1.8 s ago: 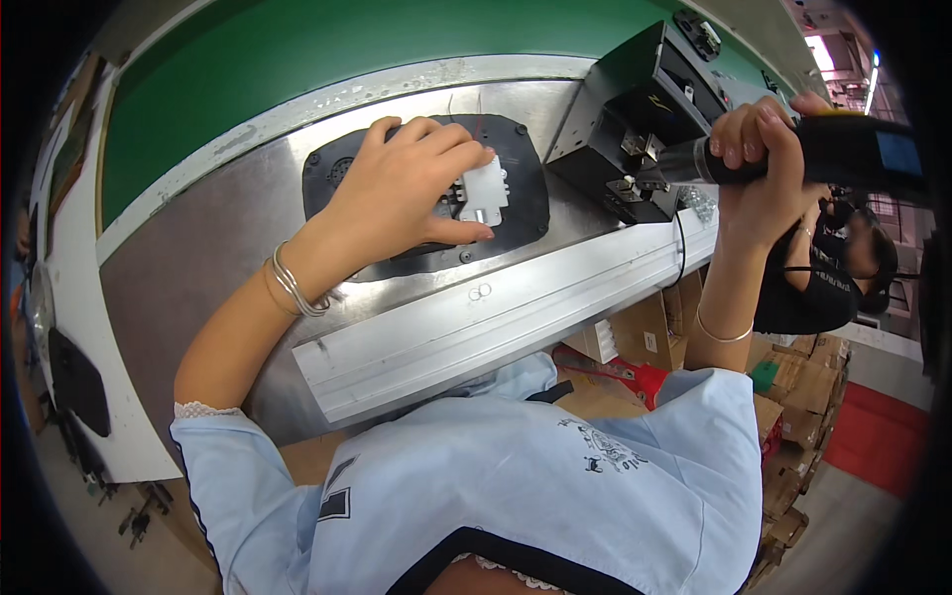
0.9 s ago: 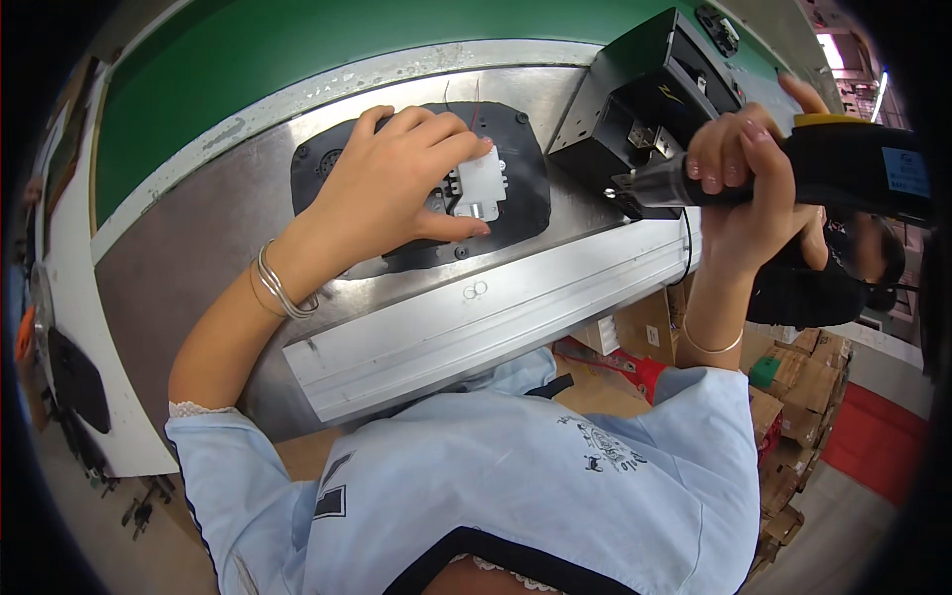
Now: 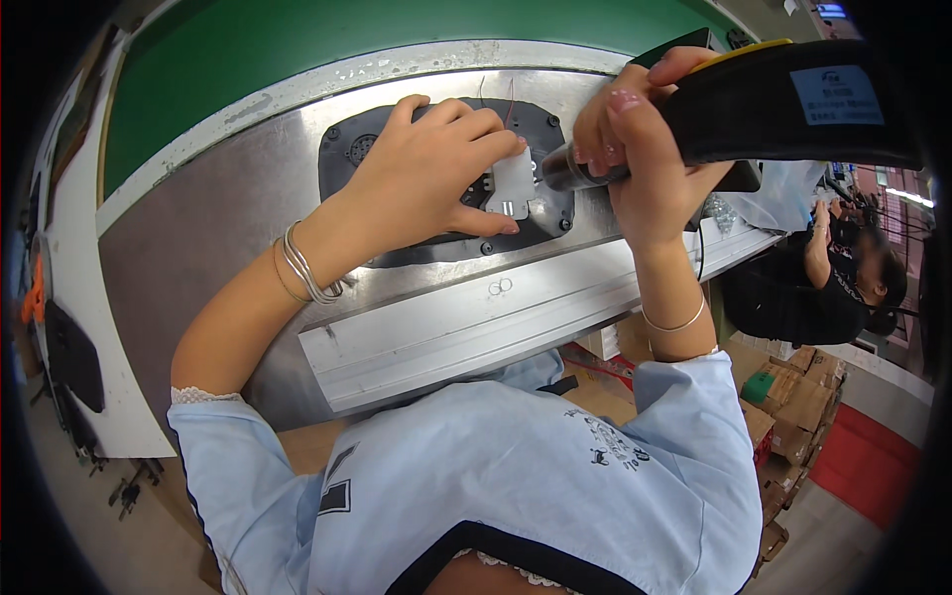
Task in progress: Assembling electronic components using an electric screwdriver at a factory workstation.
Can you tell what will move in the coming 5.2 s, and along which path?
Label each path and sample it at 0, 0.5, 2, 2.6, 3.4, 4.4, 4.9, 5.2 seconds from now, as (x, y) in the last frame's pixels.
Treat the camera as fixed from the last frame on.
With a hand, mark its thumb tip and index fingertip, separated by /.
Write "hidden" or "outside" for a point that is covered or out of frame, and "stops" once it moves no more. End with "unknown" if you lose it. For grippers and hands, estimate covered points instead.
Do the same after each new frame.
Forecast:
black and yellow electric screwdriver: (721, 116) (859, 213) (690, 68) (676, 60) (863, 228) (785, 143) (689, 107) (660, 81)
black plastic base plate: (454, 185) (463, 188) (425, 189) (424, 189) (436, 196) (430, 194) (422, 186) (418, 182)
right hand: (620, 95)/(655, 70) (819, 168)/(845, 148) (579, 57)/outside (555, 57)/(594, 6) (826, 188)/(858, 158) (716, 106)/(730, 36) (578, 93)/(613, 29) (541, 75)/(583, 28)

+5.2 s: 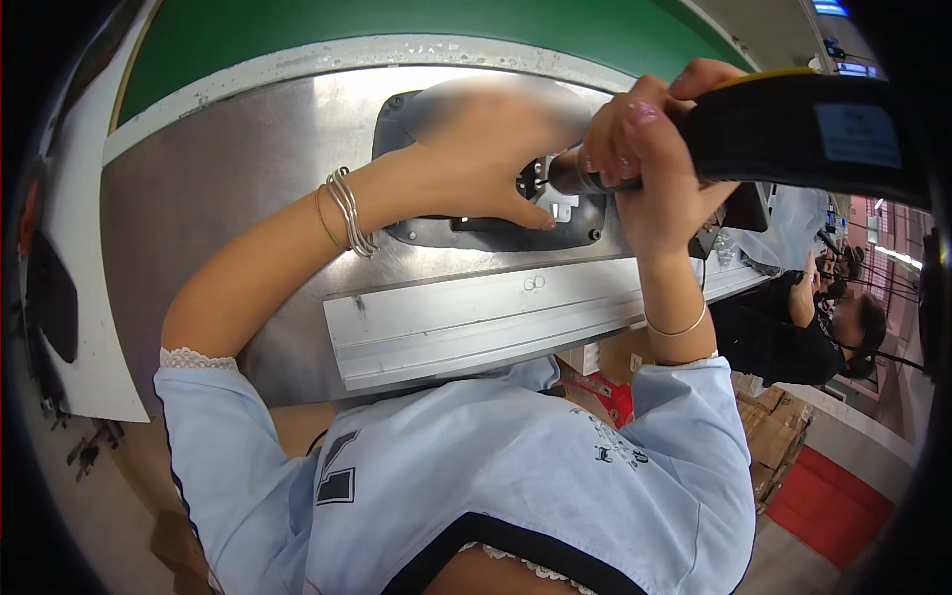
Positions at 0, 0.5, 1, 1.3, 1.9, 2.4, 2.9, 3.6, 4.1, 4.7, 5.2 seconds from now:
black and yellow electric screwdriver: (729, 134) (781, 318) (775, 355) (787, 345) (773, 336) (768, 316) (769, 324) (866, 504) hidden (884, 366) (890, 342)
black plastic base plate: (489, 168) (695, 183) outside (734, 14) stops
black plastic base plate: hidden (114, 194) (114, 194) (114, 194) (124, 195) (119, 233) (131, 224) (283, 222) (301, 309) (377, 252) (371, 239)
left hand: (543, 220)/(550, 149) (524, 167)/(551, 106) (625, 48)/(629, 26) (212, 62)/(205, 29) (139, 201)/(114, 167) (122, 258)/(79, 217) (138, 269)/(111, 253) (287, 284)/(254, 223) (406, 232)/(459, 173) (421, 272)/(441, 175) (434, 285)/(455, 209)
right hand: (637, 103)/(679, 76) (699, 280)/(747, 248) (729, 328)/(757, 288) (750, 320)/(778, 284) (734, 309)/(756, 271) (727, 289)/(751, 250) (722, 296)/(762, 261) (865, 456)/(908, 430) unknown

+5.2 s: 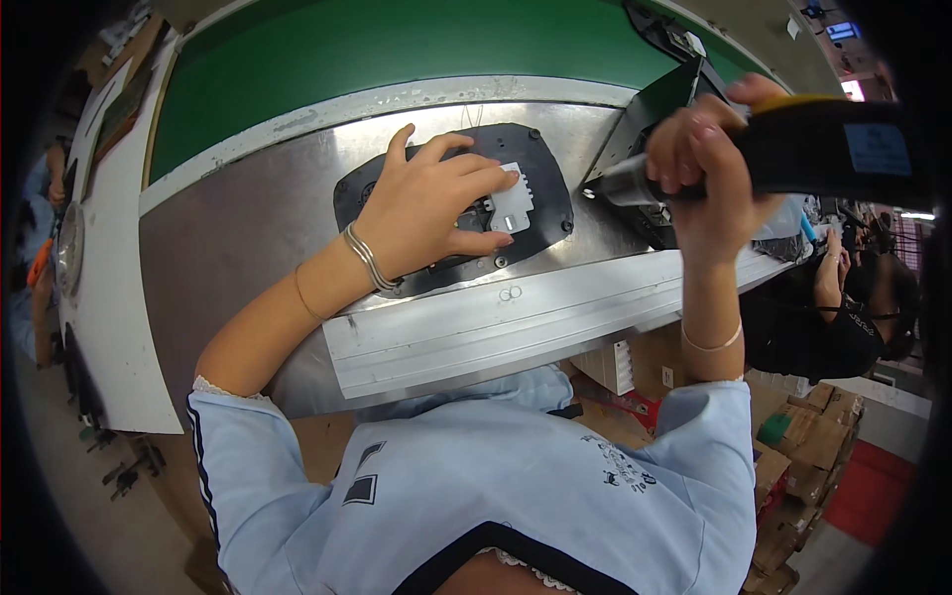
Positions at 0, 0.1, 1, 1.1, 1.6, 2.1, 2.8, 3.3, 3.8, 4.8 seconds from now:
black and yellow electric screwdriver: (773, 150) (734, 112) (656, 75) (676, 86) (829, 184) (790, 179) (693, 104) (688, 105) (701, 102) (822, 197)
right hand: (702, 120)/(724, 75) (649, 92)/(673, 50) (564, 83)/(590, 44) (586, 85)/(605, 28) (781, 150)/(802, 124) (736, 149)/(756, 92) (614, 101)/(639, 66) (612, 102)/(636, 72) (614, 96)/(618, 66) (779, 166)/(791, 105)

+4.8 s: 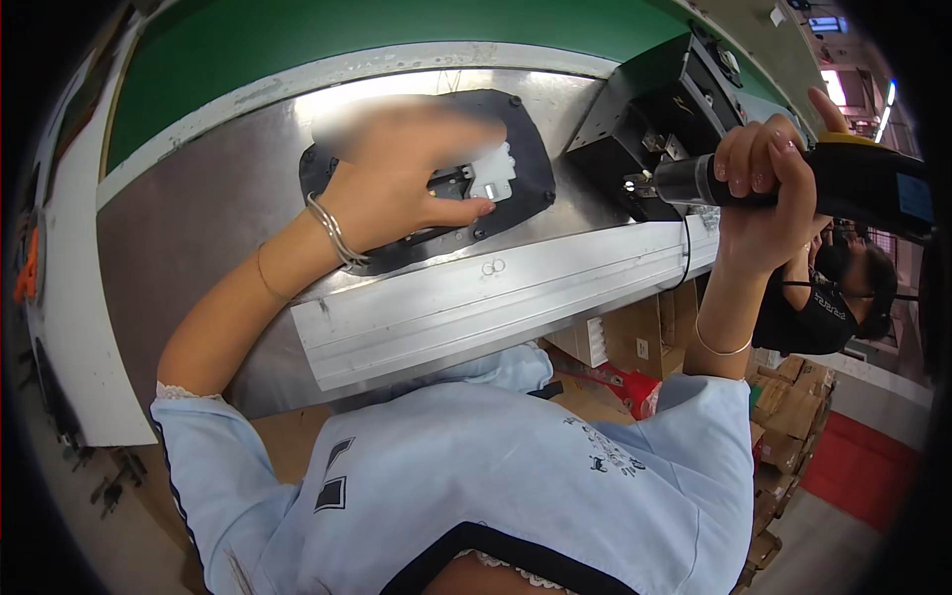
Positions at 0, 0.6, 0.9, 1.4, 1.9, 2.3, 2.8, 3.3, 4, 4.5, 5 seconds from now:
black and yellow electric screwdriver: (826, 177) (640, 31) (626, 29) (607, 17) (833, 175) (820, 169) (689, 55) (624, 51) (782, 168) (799, 265) (773, 230)
black plastic base plate: (428, 178) (418, 179) (418, 180) (422, 181) (424, 180) (423, 180) (416, 184) (414, 184) (421, 155) outside outside
black plastic base plate: hidden hidden hidden (159, 150) (159, 150) (159, 150) (159, 150) (159, 150) (159, 150) (206, 114) (252, 138)
left hand: (477, 213)/(488, 144) (488, 206)/(473, 105) (490, 207)/(475, 108) (492, 206)/(475, 118) (483, 206)/(467, 115) (482, 203)/(463, 118) (489, 203)/(471, 125) (494, 204)/(468, 130) (485, 180)/(482, 116) (211, 99)/(202, 65) (226, 178)/(225, 122)
right hand: (782, 141)/(795, 82) (543, 35)/outside (532, 38)/outside (501, 7)/outside (785, 137)/(805, 120) (768, 135)/(786, 105) (609, 43)/outside (532, 56)/(557, 3) (680, 118)/(727, 48) (741, 227)/(775, 186) (723, 205)/(738, 163)

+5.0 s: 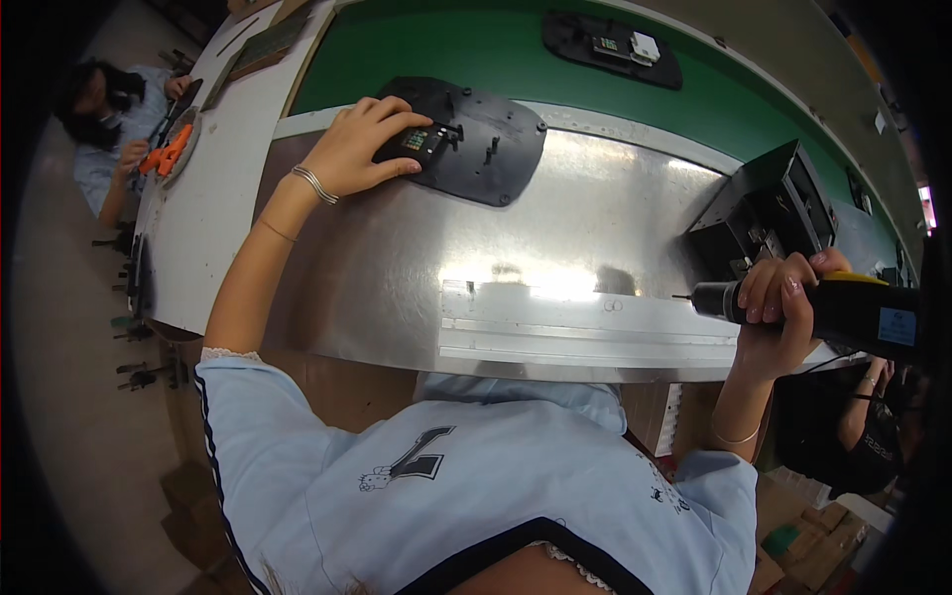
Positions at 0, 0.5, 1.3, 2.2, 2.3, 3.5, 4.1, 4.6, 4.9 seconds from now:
black and yellow electric screwdriver: (833, 309) (835, 299) (800, 264) (763, 225) (764, 227) (737, 208) stops
black plastic base plate: (454, 141) (322, 175) (282, 196) (350, 179) stops
white plastic component: hidden hidden hidden (162, 135) (171, 142) (280, 135) (322, 84) (377, 157) (367, 144)
left hand: (410, 165)/(422, 120) (331, 207)/(311, 181) (296, 226)/(274, 206) (171, 137)/(168, 141) (173, 134)/(173, 140) (277, 132)/(263, 110) (321, 98)/(319, 75) (363, 165)/(379, 150) (370, 146)/(367, 134)
right hand: (797, 285)/(813, 253) (791, 271)/(809, 247) (751, 235)/(775, 217) (708, 202)/(732, 185) (705, 200)/(730, 184) (678, 189)/(705, 171) stops

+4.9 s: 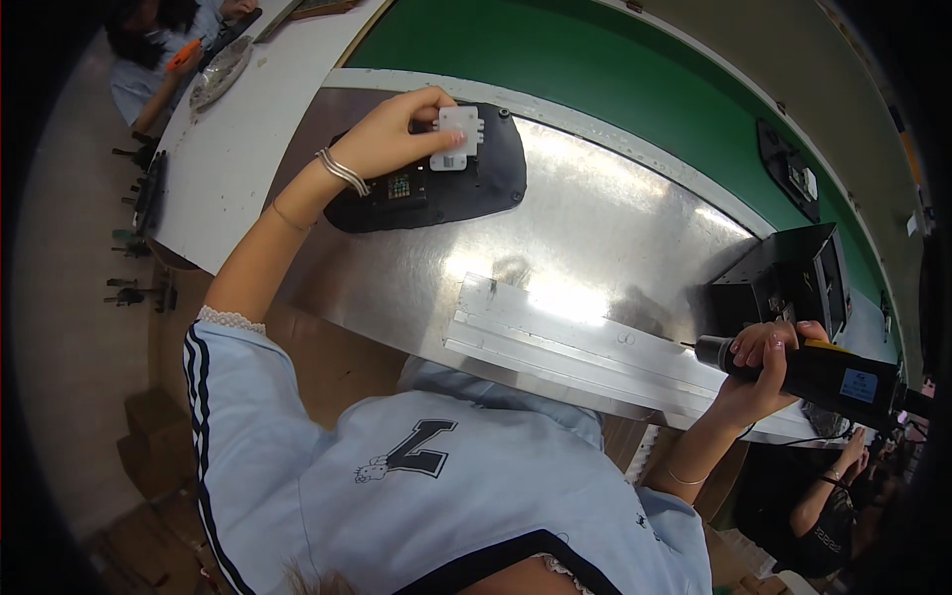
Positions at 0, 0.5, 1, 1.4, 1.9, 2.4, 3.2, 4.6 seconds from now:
black and yellow electric screwdriver: (818, 373) (823, 374) (834, 375) (831, 375) (869, 450) hidden hidden (862, 277)
black plastic base plate: (427, 168) (427, 168) (435, 171) (439, 179) (543, 231) (604, 267) (605, 266) (597, 248)
white plastic component: (455, 137) (460, 147) (460, 159) (461, 168) (579, 238) (636, 288) (634, 286) (646, 286)
left hand: (461, 142)/(458, 125) (463, 165)/(465, 121) (457, 186)/(473, 133) (440, 195)/(475, 152) (555, 264)/(597, 228) (602, 311)/(644, 288) (599, 315)/(651, 283) (622, 313)/(665, 253)
right hand: (776, 334)/(801, 320) (783, 335)/(808, 315) (791, 337)/(816, 318) (791, 339)/(816, 325) (852, 407)/(887, 364) unknown

